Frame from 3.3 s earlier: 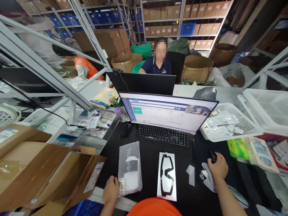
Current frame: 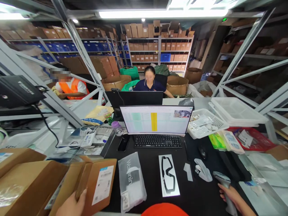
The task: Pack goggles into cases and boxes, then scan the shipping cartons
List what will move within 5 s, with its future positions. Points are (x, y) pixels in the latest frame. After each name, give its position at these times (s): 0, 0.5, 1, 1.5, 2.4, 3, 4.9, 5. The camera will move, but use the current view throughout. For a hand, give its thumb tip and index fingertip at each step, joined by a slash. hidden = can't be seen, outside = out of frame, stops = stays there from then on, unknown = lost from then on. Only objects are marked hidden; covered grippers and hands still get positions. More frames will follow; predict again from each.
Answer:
small open cardboard carton with label: (88, 186) (138, 173) (149, 171) (141, 174) (100, 177) stops
grey handheld barcode scanner: (225, 187) (196, 202) (189, 193) (196, 184) (199, 190) (199, 190) (189, 187) (191, 188)
white goggles product box: (169, 175) (169, 175) (169, 175) (169, 175) (169, 175) (170, 176) (159, 171) (159, 170)
left hand: (84, 188)/(82, 194) (136, 175)/(136, 176) (151, 182)/(150, 182) (137, 183)/(136, 184) (106, 172)/(96, 168) (174, 177)/(165, 156) (150, 158)/(145, 159) (150, 158)/(145, 159)
right hand: (219, 182)/(220, 187) (193, 214)/(187, 199) (186, 201)/(180, 190) (191, 189)/(192, 187) (210, 158)/(215, 153) (201, 154)/(201, 149) (186, 197)/(185, 195) (189, 199)/(188, 198)

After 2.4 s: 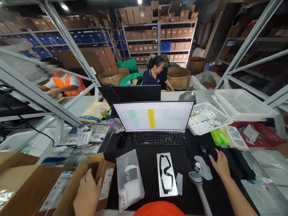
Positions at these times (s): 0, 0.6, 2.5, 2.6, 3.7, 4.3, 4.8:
grey handheld barcode scanner: (199, 187) (199, 187) (187, 188) (189, 189) (193, 183) (195, 188) (195, 188)
white goggles product box: (166, 174) (168, 175) (156, 169) (157, 168) (158, 179) (155, 178) (157, 172)
left hand: (100, 174)/(90, 170) (173, 177)/(163, 155) (148, 157)/(143, 157) (148, 157)/(142, 157) (163, 169)/(154, 155) (160, 169)/(150, 156) (154, 162)/(143, 159)
right hand: (211, 155)/(216, 149) (201, 151)/(201, 145) (184, 200)/(184, 196) (187, 201)/(186, 199) (197, 192)/(198, 180) (166, 196)/(160, 180) (162, 204)/(159, 174)

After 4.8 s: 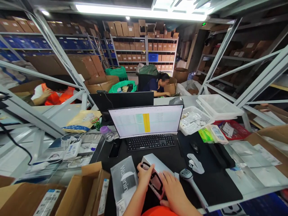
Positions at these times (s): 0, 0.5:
white goggles product box: (155, 174) (150, 165)
left hand: (152, 164)/(141, 163) (145, 161)/(137, 162)
right hand: (164, 203)/(158, 175) (158, 177)/(154, 161)

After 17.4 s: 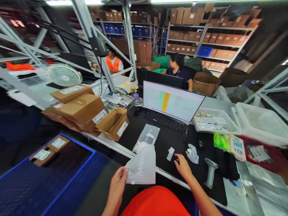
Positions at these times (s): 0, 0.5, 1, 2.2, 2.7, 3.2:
empty frosted plastic bag: (142, 166) (138, 150) (150, 137) (154, 124) (152, 133) (150, 133)
left hand: (131, 167)/(130, 169) (129, 152)/(125, 150) (148, 142)/(145, 140) (145, 133)/(146, 136) (141, 135)/(147, 135) (144, 140)/(148, 144)
right hand: (175, 161)/(173, 157) (165, 156)/(162, 145) (152, 144)/(151, 144) (153, 137)/(152, 131) (157, 137)/(155, 134) (156, 143)/(150, 142)

